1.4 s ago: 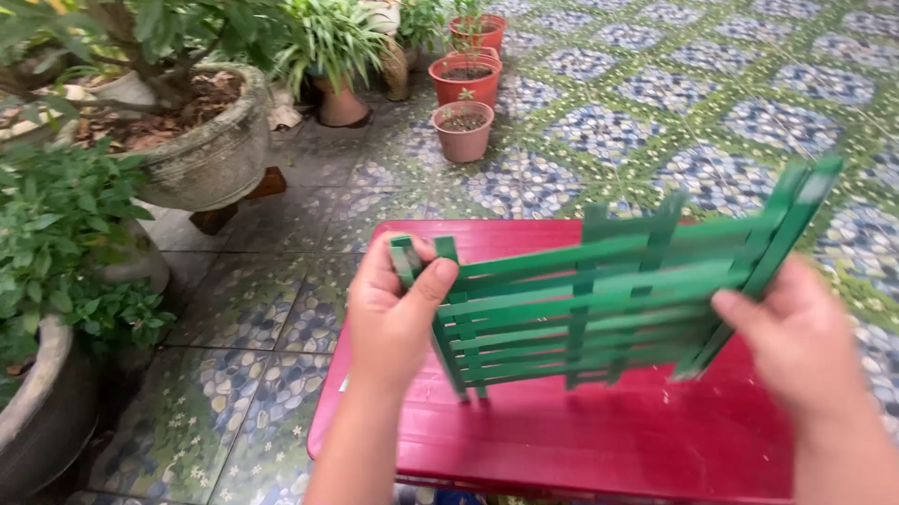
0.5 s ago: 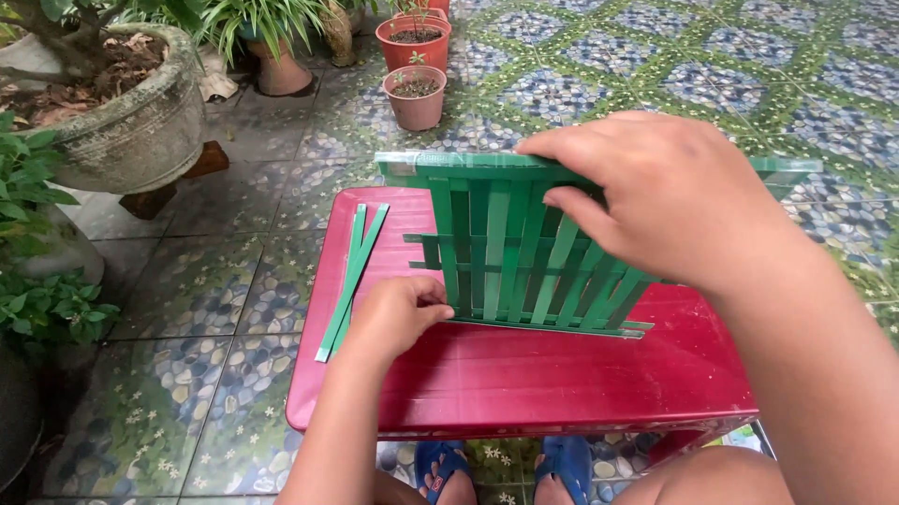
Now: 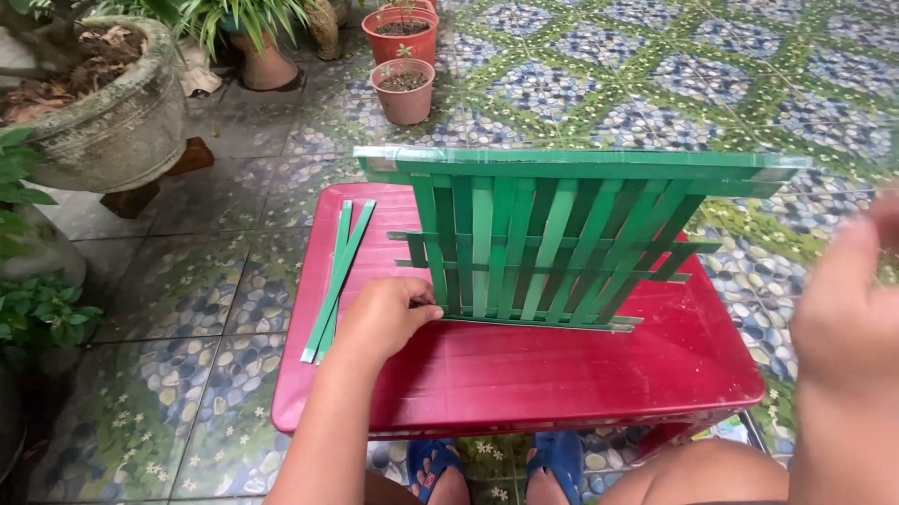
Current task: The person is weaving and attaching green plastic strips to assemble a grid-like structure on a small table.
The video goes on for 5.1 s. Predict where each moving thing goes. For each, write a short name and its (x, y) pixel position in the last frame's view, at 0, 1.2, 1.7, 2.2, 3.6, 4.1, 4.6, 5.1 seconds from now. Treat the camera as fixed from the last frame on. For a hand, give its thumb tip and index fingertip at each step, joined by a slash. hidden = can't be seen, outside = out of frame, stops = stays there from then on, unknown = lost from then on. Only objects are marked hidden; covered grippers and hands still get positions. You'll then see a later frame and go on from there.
green woven plastic strip panel: (541, 250) (539, 233) (544, 229) (548, 263) (520, 235) (509, 275) (525, 232) (525, 227)
left hand: (437, 311)/(429, 315) (434, 316)/(435, 307) (453, 312)/(435, 277) (425, 246)/(418, 255) (415, 248)/(407, 264) (411, 249)/(415, 256) (407, 239)/(415, 233) (404, 229)/(407, 221)

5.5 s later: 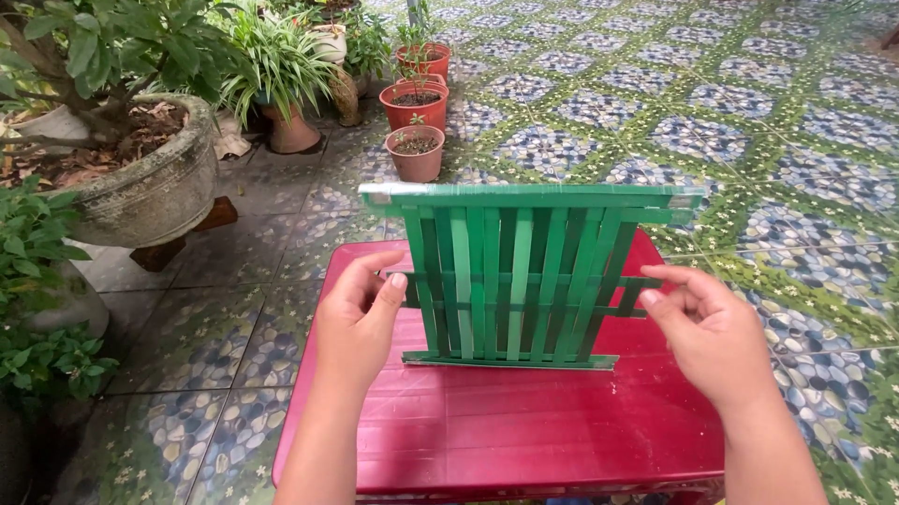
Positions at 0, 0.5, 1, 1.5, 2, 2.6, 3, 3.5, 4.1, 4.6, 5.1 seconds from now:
green woven plastic strip panel: (514, 283) (519, 282) (527, 331) (518, 271) (514, 295) (513, 291) (504, 275) (511, 283) (496, 272) (525, 253) (494, 265)
left hand: (399, 281)/(406, 262) (374, 269)/(400, 260) (384, 282)/(414, 289) (417, 308)/(399, 291) (423, 344)/(410, 325) (432, 364)/(429, 353) (435, 363)/(422, 360) (434, 367)/(424, 361) (434, 370)/(425, 362) (420, 348)/(419, 339) (394, 288)/(388, 259)
right hand: (649, 297)/(641, 279) (663, 292)/(640, 295) (660, 319)/(648, 318) (635, 305)/(664, 290) (601, 346)/(606, 324) (594, 376)/(593, 352) (624, 371)/(596, 341) (614, 378)/(597, 348) (627, 350)/(627, 315) (636, 294)/(646, 264) (556, 347)/(577, 338)

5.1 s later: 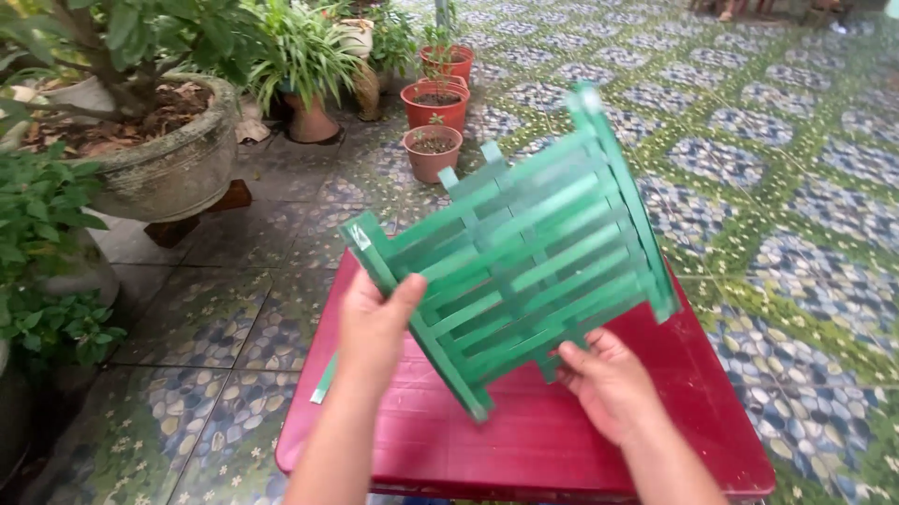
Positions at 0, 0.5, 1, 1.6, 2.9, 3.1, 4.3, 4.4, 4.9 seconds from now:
green woven plastic strip panel: (513, 264) (516, 295) (547, 281) (511, 305) (525, 300) (519, 311) (511, 316) (506, 316) (515, 310)
left hand: (416, 276)/(411, 248) (414, 279)/(420, 254) (407, 286)/(405, 293) (409, 288)/(409, 283) (450, 313)/(433, 281) (438, 296)/(430, 277) (413, 301)/(411, 282) (402, 291)/(389, 282) (381, 274)/(390, 268)
right hand: (566, 351)/(587, 344) (534, 369)/(523, 326) (433, 308)/(402, 225) (556, 309)/(538, 209) (605, 332)/(607, 319) (615, 339)/(608, 322) (609, 346)/(601, 322) (611, 340)/(600, 317) (650, 314)/(636, 287)

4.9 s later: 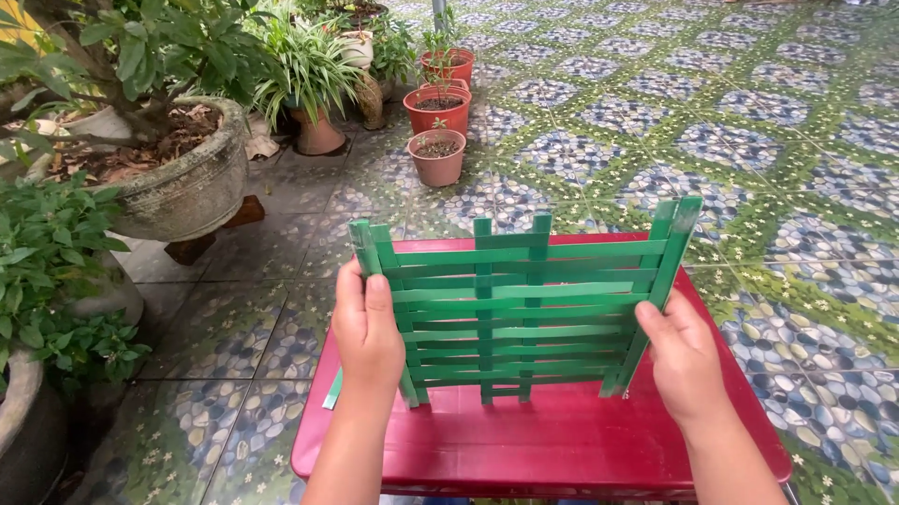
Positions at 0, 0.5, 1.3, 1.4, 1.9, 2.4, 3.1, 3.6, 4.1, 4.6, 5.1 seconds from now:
green woven plastic strip panel: (510, 309) (514, 321) (516, 323) (514, 321) (514, 348) (486, 332) (501, 294) (528, 319) (536, 319) stops
left hand: (375, 280)/(386, 274) (370, 278)/(379, 305) (376, 330)/(400, 336) (380, 332)/(403, 340) (380, 299)/(428, 292) (370, 335)/(395, 321) (434, 316)/(440, 304) (429, 317)/(419, 317) (435, 322)/(430, 316) (435, 323)/(429, 319) (428, 323)/(429, 321)
right hand: (645, 306)/(632, 279) (702, 272)/(720, 262) (688, 323)/(656, 309) (673, 318)/(640, 306) (649, 317)/(635, 316) (600, 318)/(586, 317) (658, 310)/(677, 281) (663, 299)/(650, 306) (668, 305)/(666, 324) (669, 306)/(667, 326) (667, 310)/(660, 318)

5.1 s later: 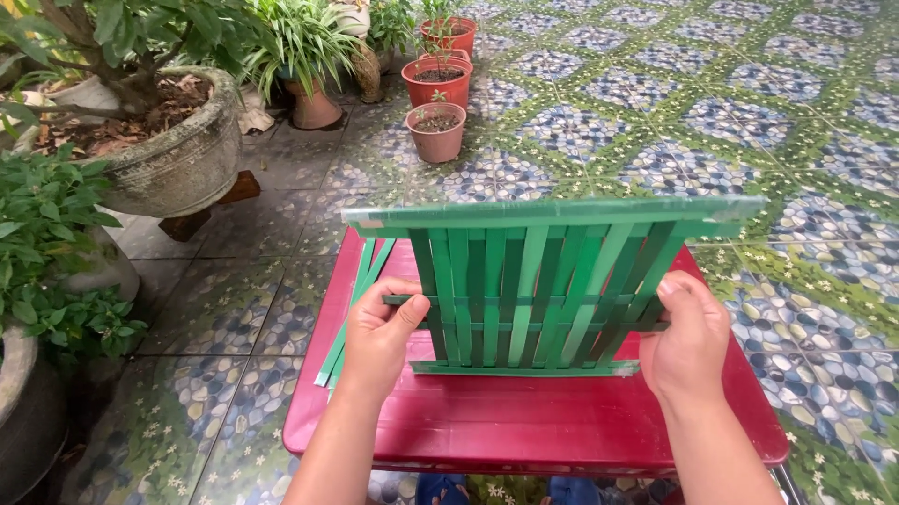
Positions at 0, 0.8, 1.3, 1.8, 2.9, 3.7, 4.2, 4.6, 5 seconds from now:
green woven plastic strip panel: (534, 295) (524, 321) (530, 306) (490, 239) (515, 293) (516, 303) (516, 304) (520, 296) (510, 304)
left hand: (417, 300)/(419, 298) (416, 295)/(427, 282) (380, 281)/(416, 270) (424, 276)/(420, 258) (428, 279)/(426, 263) (433, 282)/(426, 265) (433, 283)/(427, 265) (430, 281)/(427, 266) (467, 255)/(434, 188)
right hand: (666, 287)/(658, 295) (638, 284)/(622, 278) (647, 289)/(638, 277) (576, 316)/(567, 311) (631, 278)/(613, 268) (623, 283)/(613, 268) (624, 283)/(611, 272) (637, 281)/(622, 265) (640, 302)/(632, 277)

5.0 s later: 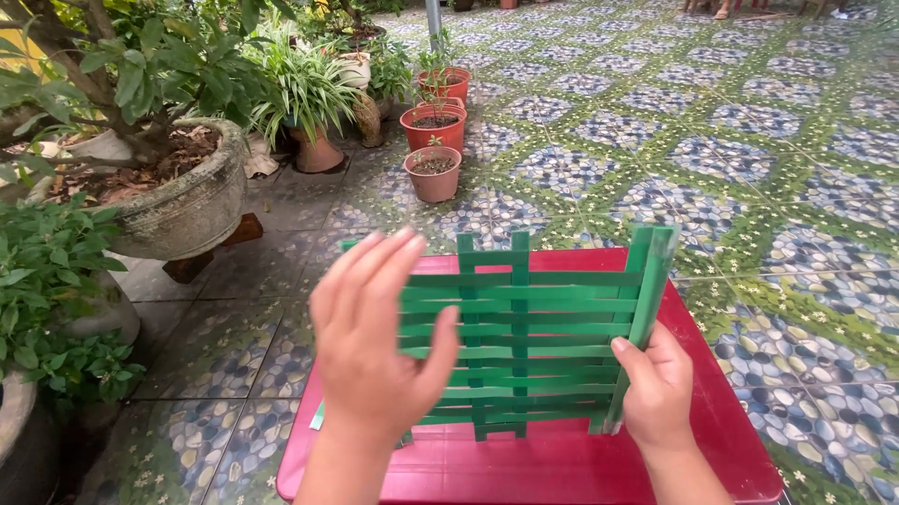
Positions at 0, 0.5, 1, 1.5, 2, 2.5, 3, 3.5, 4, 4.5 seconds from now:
green woven plastic strip panel: (499, 344) (514, 353) (513, 358) (510, 356) (508, 355) (509, 361) (508, 362) (508, 364) (497, 360) (504, 345)
left hand: (447, 304)/(416, 246) (481, 324)/(520, 276) (478, 341)/(510, 315) (494, 345)/(499, 307) (492, 342)/(498, 311) (488, 347)/(500, 318) (483, 350)/(496, 320) (479, 354)/(497, 321) (453, 359)/(459, 338) (384, 346)/(387, 314)
right hand: (621, 340)/(613, 316) (624, 354)/(612, 335) (623, 356)/(611, 332) (623, 362)/(611, 336) (621, 363)/(610, 339) (623, 364)/(612, 340) (624, 366)/(612, 343) (623, 366)/(609, 342) (620, 366)/(607, 338) (631, 358)/(625, 339)

